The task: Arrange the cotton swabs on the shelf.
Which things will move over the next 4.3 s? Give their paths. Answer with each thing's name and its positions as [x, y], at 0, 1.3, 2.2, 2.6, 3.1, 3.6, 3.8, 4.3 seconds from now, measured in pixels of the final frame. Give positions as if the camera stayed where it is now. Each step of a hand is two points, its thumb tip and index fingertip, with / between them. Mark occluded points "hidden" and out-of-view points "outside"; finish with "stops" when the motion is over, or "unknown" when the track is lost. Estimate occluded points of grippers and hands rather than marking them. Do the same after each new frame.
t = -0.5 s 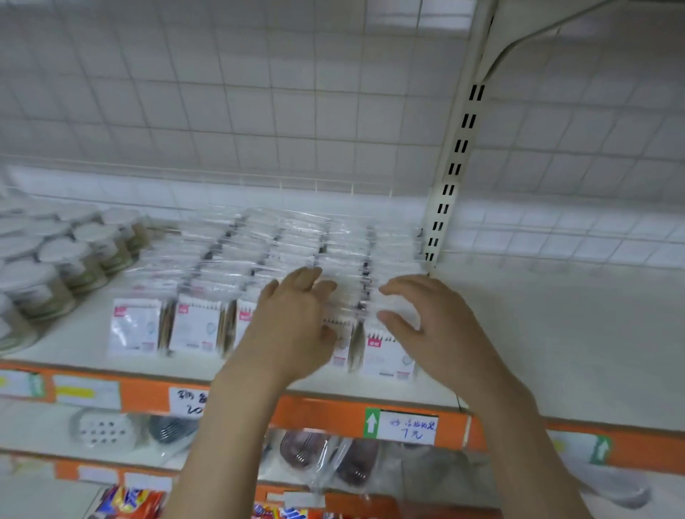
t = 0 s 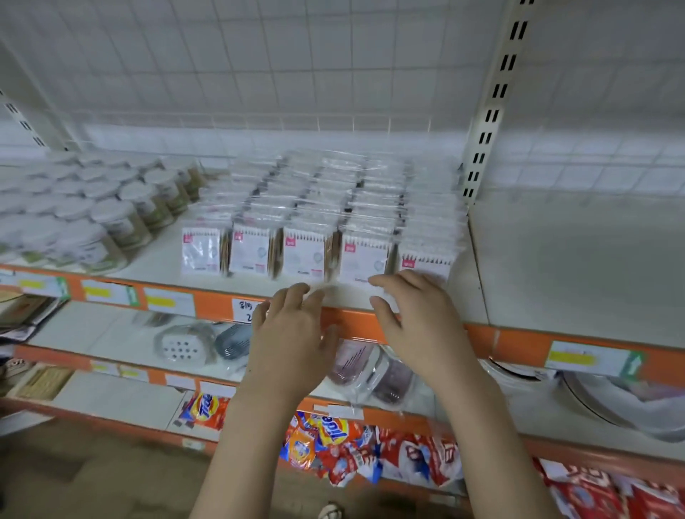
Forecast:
heart-shaped cotton swab tub: hidden outside outside outside outside [5, 229] [13, 230] [21, 231]
heart-shaped cotton swab tub: hidden [57, 240] [57, 240] [57, 240] [49, 239] [44, 236] [42, 235] [37, 232]
heart-shaped cotton swab tub: [92, 247] [92, 247] [92, 247] [99, 243] [86, 242] [72, 240] [66, 239] [66, 239]
left hand: [336, 316]/[323, 277] [198, 281]/[208, 264] [14, 288]/[34, 270] outside/[9, 253] outside outside outside outside
right hand: [376, 294]/[369, 274] [227, 272]/[241, 253] [66, 269]/[116, 237] [86, 262]/[119, 233] [29, 247]/[49, 212] [20, 241]/[38, 213] outside/[15, 205] [5, 243]/[22, 221]

